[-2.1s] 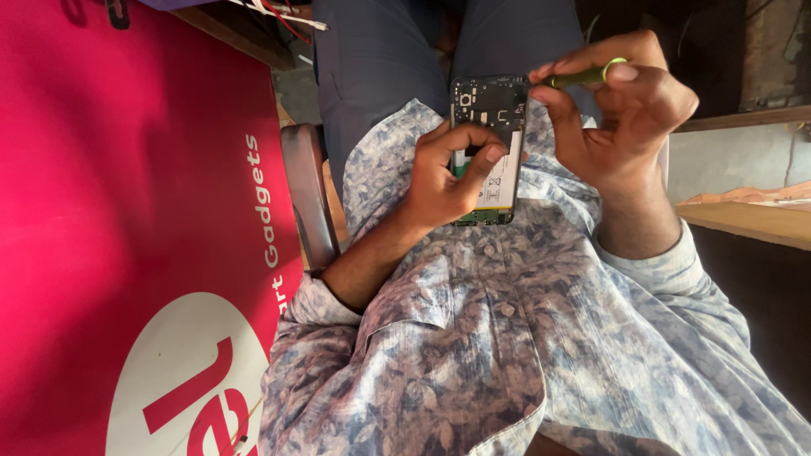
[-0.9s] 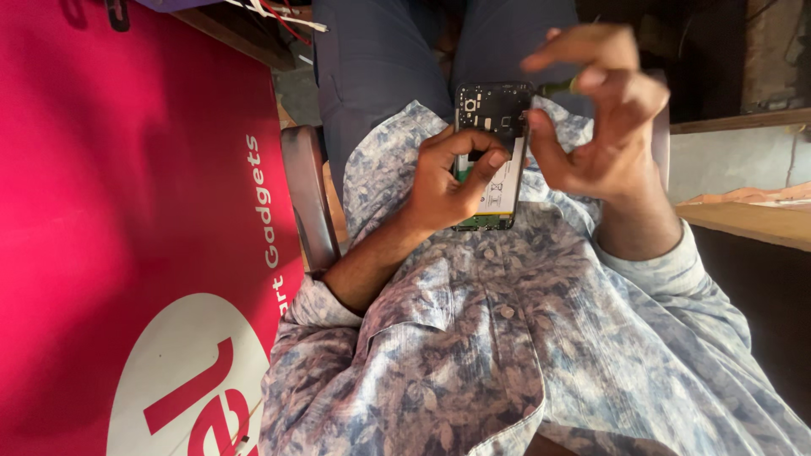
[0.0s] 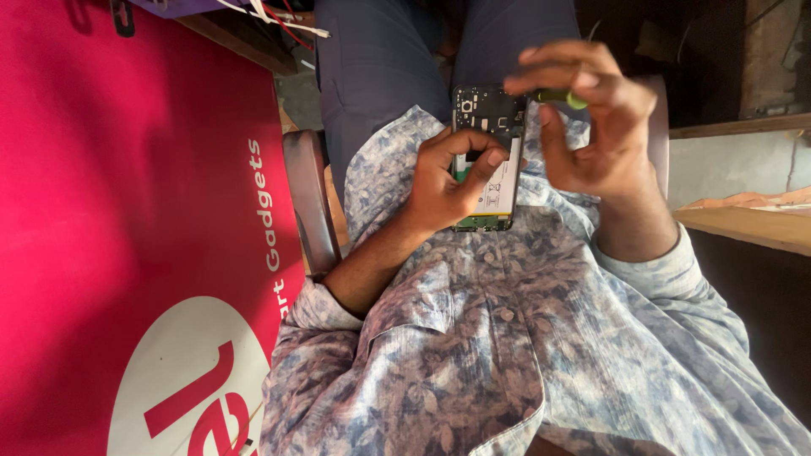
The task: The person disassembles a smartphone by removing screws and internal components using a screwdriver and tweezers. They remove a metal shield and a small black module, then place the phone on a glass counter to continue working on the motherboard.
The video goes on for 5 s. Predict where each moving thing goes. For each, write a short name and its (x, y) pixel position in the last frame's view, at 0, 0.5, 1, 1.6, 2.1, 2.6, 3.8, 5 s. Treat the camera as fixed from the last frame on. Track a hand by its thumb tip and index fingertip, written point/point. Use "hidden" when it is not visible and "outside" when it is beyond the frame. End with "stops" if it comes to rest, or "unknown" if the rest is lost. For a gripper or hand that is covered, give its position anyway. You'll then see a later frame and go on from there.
opened smartphone: (487, 160) (490, 159) (492, 161) (490, 163) (494, 163) (501, 175) (505, 177) (506, 185)
green precision screwdriver: (554, 96) (593, 69) (598, 86) (564, 97) (567, 96) (565, 87) (556, 106) (542, 116)
black motherboard cover shield: (489, 113) (494, 112) (496, 108) (494, 109) (497, 110) (511, 129) (511, 132) (512, 141)
left hand: (502, 157)/(502, 159) (505, 157)/(505, 157) (496, 141)/(505, 146) (494, 144)/(504, 150) (497, 149)/(502, 156) (518, 177)/(516, 174) (522, 183)/(521, 179) (522, 188)/(522, 183)
right hand: (528, 104)/(591, 62) (571, 74)/(656, 28) (566, 110)/(666, 27) (540, 118)/(619, 42) (543, 119)/(627, 39) (532, 98)/(607, 59) (529, 112)/(595, 93) (516, 115)/(553, 105)

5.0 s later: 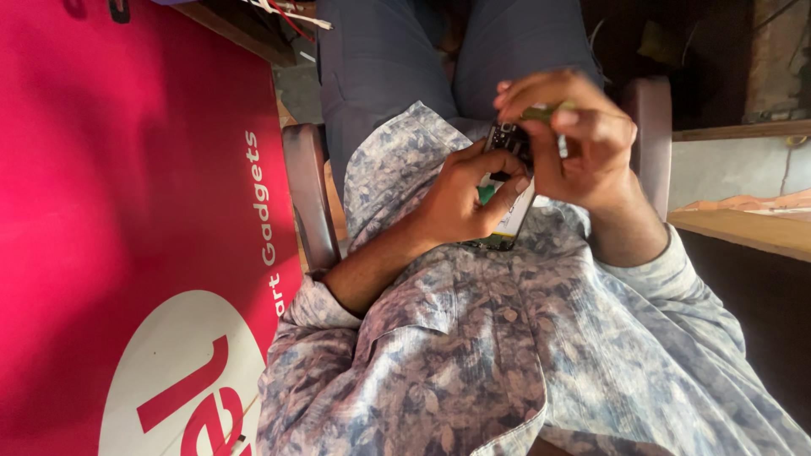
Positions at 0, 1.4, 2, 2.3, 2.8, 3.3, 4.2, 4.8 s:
opened smartphone: (504, 182) (499, 171) (494, 169) (493, 170) (495, 172) (496, 177) (497, 172) (517, 174)
green precision screwdriver: (545, 114) (619, 85) (585, 100) (579, 101) (594, 99) (523, 157) (648, 67) (644, 96)
black motherboard cover shield: (511, 138) (512, 123) (506, 115) (505, 117) (505, 120) (505, 129) (595, 63) hidden
left hand: (521, 185)/(520, 180) (512, 165)/(513, 166) (498, 154)/(507, 161) (499, 155)/(507, 162) (502, 161)/(505, 165) (503, 195)/(500, 193) (505, 191)/(501, 188) (520, 203)/(517, 193)
right hand: (517, 112)/(559, 103) (583, 113)/(704, 17) (559, 124)/(648, 32) (553, 126)/(643, 38) (568, 122)/(674, 38) (515, 181)/(519, 142) (624, 71)/(640, 80) (543, 146)/(562, 150)

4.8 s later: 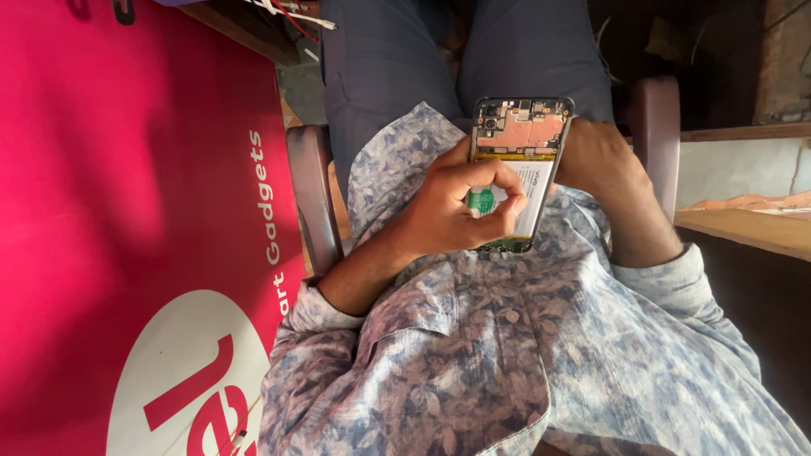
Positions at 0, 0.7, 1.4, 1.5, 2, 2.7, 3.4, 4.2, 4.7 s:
opened smartphone: (514, 175) (511, 180) (510, 183) (509, 185) (510, 190) stops
green precision screwdriver: (644, 96) (641, 126) (661, 135) (701, 141) (619, 140) (583, 164) (587, 150) (576, 131) (581, 142)
left hand: (518, 203)/(514, 194) (524, 228)/(515, 210) (519, 219)/(513, 206) stops
right hand: (547, 146)/(567, 150) (613, 114)/(616, 110) (627, 149)/(626, 123) (647, 139)/(666, 118) (571, 147)/(682, 142) (550, 146)/(612, 143) (543, 135)/(639, 147) (546, 132)/(622, 123) (550, 137)/(623, 139)

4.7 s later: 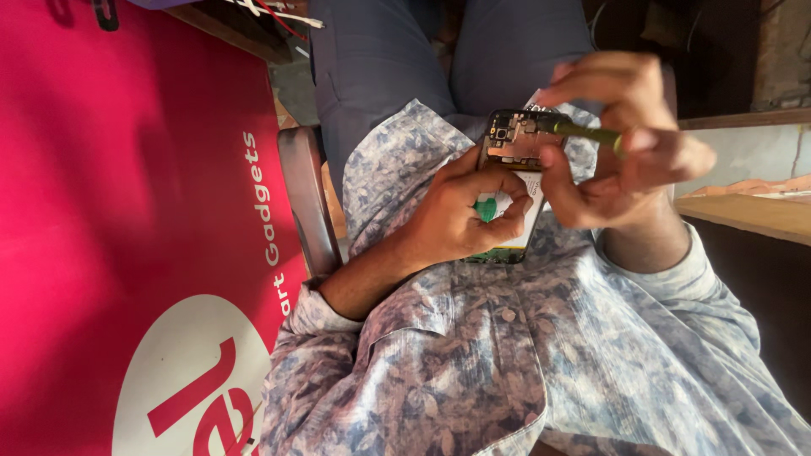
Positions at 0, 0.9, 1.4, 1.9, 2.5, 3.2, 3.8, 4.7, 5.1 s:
opened smartphone: (512, 185) (509, 180) (508, 179) (498, 169) (495, 168) (494, 169) (501, 164) (513, 169) (514, 170)
green precision screwdriver: (583, 133) (603, 133) (619, 92) (653, 56) (610, 94) (608, 118) (628, 109) (553, 133) (570, 143)
left hand: (524, 212)/(521, 197) (523, 205)/(517, 193) (523, 204)/(517, 192) (511, 175)/(508, 171) (499, 161)/(505, 164) (496, 158)/(502, 161) (515, 191)/(508, 180) (528, 211)/(522, 196) (522, 220)/(519, 204)
right hand: (550, 128)/(628, 128) (568, 120)/(652, 115) (572, 105)/(701, 61) (616, 93)/outside (574, 127)/(700, 20) (562, 145)/(709, 69) (590, 135)/(615, 96) (535, 153)/(545, 129) (537, 160)/(545, 135)

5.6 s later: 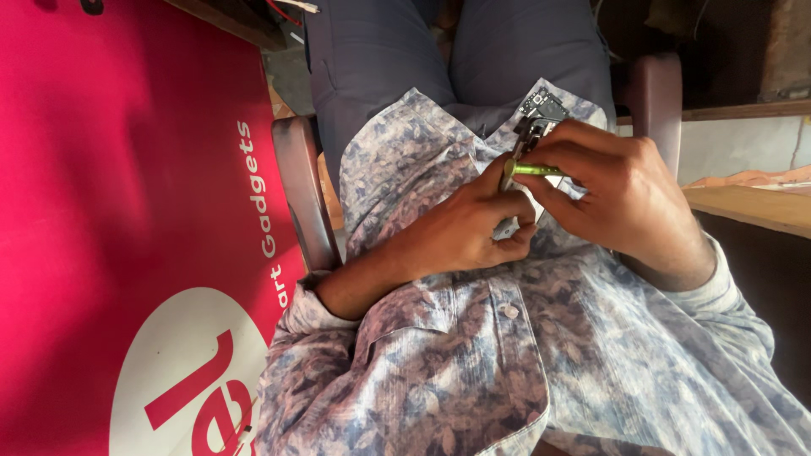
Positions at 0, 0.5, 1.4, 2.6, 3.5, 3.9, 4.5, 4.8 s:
opened smartphone: (523, 177) (526, 181) (520, 159) (508, 159) (512, 165) (508, 165) (502, 184) (500, 185)
green precision screwdriver: (542, 170) (544, 168) (537, 175) (587, 153) (586, 145) (604, 161) (696, 142) (685, 156)
left hand: (529, 247)/(523, 228) (530, 244)/(525, 226) (524, 219)/(516, 198) (520, 205)/(508, 190) (523, 213)/(513, 194) (515, 206)/(505, 197) (487, 202)/(484, 200) (477, 200)/(478, 203)
right hand: (525, 179)/(526, 157) (533, 178)/(536, 161) (529, 168)/(520, 146) (553, 143)/(566, 133) (549, 152)/(567, 139) (585, 168)/(587, 153) (663, 153)/(718, 113) (643, 165)/(703, 135)

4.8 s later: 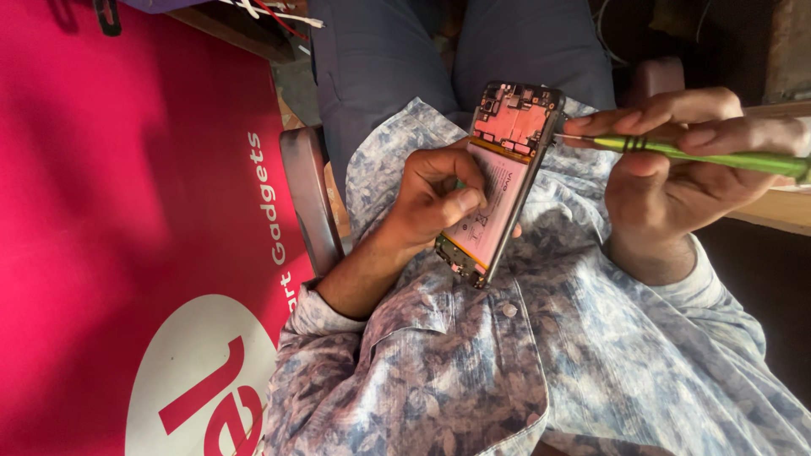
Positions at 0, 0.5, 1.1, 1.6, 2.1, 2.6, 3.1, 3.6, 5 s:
opened smartphone: (498, 181) (502, 174) (501, 171) (502, 172) (503, 173) (507, 171) (456, 145) (445, 145) (541, 176)
green precision screwdriver: (691, 152) (688, 122) (692, 135) (689, 104) (682, 124) (687, 103) (682, 95) (585, 126) (563, 196)
black motherboard cover shield: (540, 108) (540, 108) (540, 108) (540, 108) (540, 108) (540, 108) (540, 108) (569, 146) (563, 204)
left hand: (475, 197)/(476, 200) (500, 203)/(493, 196) (513, 206)/(500, 194) (514, 211)/(500, 198) (515, 212)/(500, 198) (518, 209)/(501, 197) (463, 169)/(458, 166) (454, 165)/(447, 166) (526, 204)/(510, 185)
right hand: (646, 162)/(709, 129) (649, 127)/(688, 107) (654, 126)/(711, 99) (649, 118)/(688, 88) (632, 131)/(678, 102) (636, 117)/(684, 85) (640, 97)/(628, 99) (561, 142)/(580, 124) (562, 195)/(564, 194)

